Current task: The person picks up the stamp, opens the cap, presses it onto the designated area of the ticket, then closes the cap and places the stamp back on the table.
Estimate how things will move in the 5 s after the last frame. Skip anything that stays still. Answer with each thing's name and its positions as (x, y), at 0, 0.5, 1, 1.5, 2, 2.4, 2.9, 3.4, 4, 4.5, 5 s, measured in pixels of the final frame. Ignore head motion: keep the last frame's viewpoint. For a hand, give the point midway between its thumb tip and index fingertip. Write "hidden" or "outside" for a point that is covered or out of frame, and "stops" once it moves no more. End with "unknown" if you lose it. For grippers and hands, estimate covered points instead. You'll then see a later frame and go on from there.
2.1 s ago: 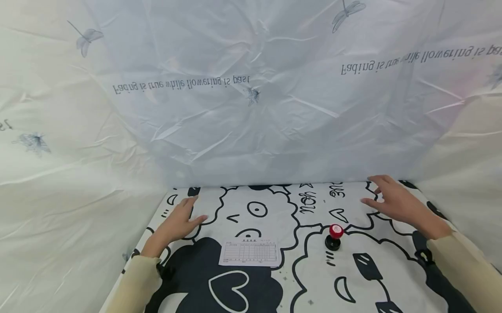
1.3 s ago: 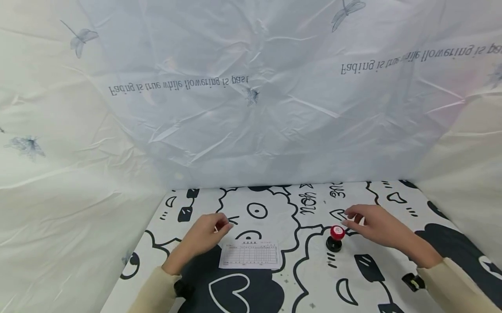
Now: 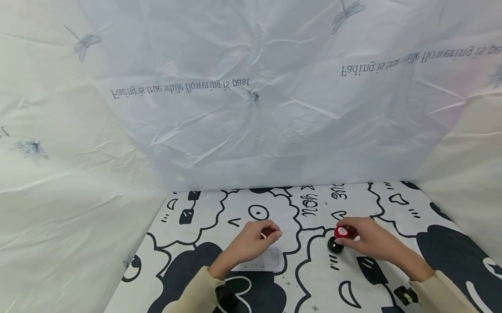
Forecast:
red-handled stamp: (338, 237) (336, 234) (331, 230) (330, 227) (329, 227) (328, 228) (327, 230) (327, 231) (340, 226) (347, 220) (353, 215)
black stamp cap: (334, 249) (324, 242) (315, 233) (313, 227) (311, 225) (310, 226) (308, 229) (309, 230) (309, 231) (313, 247) (326, 254)
left hand: (285, 237) (304, 234) (312, 227) (314, 227) (317, 227) (318, 228) (316, 231) (316, 233) (315, 234) (322, 251) (335, 259)
right hand: (339, 239) (341, 233) (345, 228) (344, 225) (342, 228) (342, 229) (340, 231) (341, 233) (353, 228) (362, 221) (370, 217)

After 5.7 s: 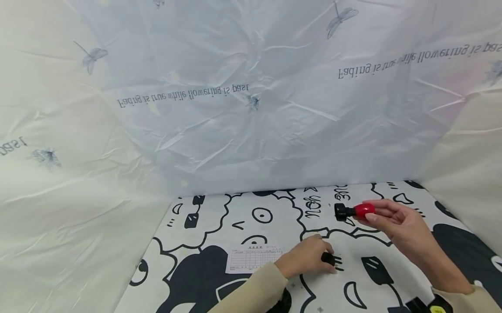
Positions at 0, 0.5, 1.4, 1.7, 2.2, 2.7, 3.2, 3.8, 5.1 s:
red-handled stamp: (355, 211) (352, 214) (327, 227) (312, 231) (302, 233) (293, 234) (282, 239) (275, 249) (274, 254)
left hand: (339, 266) (329, 259) (257, 263) (246, 266) (243, 279) (240, 285) stops
right hand: (370, 213) (367, 213) (337, 221) (319, 225) (306, 229) (295, 231) (283, 238) (274, 249) (273, 255)

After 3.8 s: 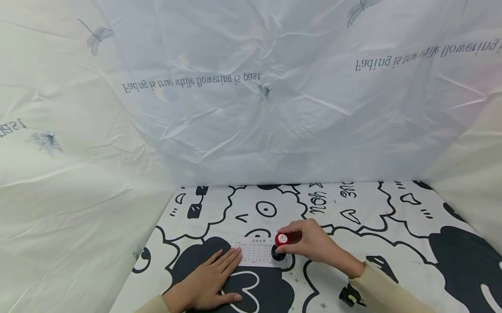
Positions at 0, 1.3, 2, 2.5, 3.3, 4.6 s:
red-handled stamp: (280, 245) (279, 250) (279, 253) (279, 252) (281, 243) (292, 237)
right hand: (279, 245) (277, 251) (277, 254) (276, 256) (279, 244) (292, 237)

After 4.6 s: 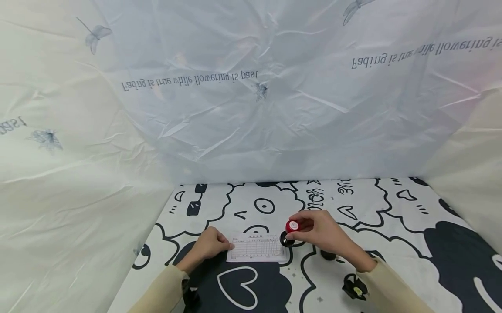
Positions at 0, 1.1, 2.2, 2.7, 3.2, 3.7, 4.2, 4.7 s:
white paper ticket: (256, 248) (254, 238) (261, 211) stops
left hand: (231, 251) (229, 231) (237, 210) (234, 209) (236, 209) (234, 206) (239, 237) (238, 256)

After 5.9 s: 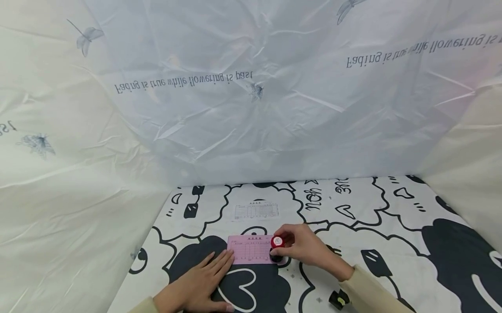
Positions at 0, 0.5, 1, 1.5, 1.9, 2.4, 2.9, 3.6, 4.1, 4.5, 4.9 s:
red-handled stamp: (276, 248) (275, 248) (275, 249) (275, 249) (274, 249) (274, 248) (287, 231) (288, 231) (290, 231) stops
pink paper ticket: (255, 250) (255, 250) (255, 250) (255, 250) (255, 250) (255, 250) (255, 250) (253, 248) (250, 245) (250, 238) (255, 226)
right hand: (273, 250) (271, 251) (271, 251) (273, 255) (273, 255) (271, 253) (284, 233) (286, 232) (289, 231) stops

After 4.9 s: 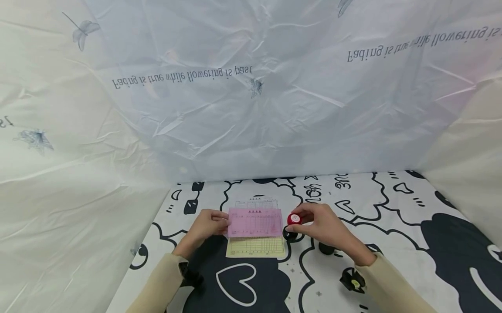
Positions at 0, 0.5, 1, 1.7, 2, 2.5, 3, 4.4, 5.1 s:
red-handled stamp: (292, 226) (293, 226) (292, 227) (291, 228) (291, 228) (288, 230) (281, 237) (276, 243) (276, 244)
pink paper ticket: (255, 223) (255, 209) stops
left hand: (230, 223) (230, 210) (230, 207) (233, 207) (232, 208) (226, 215) (233, 254) (234, 284) (234, 285)
right hand: (291, 225) (291, 226) (291, 227) (290, 227) (289, 227) (286, 230) (277, 238) (273, 246) (273, 248)

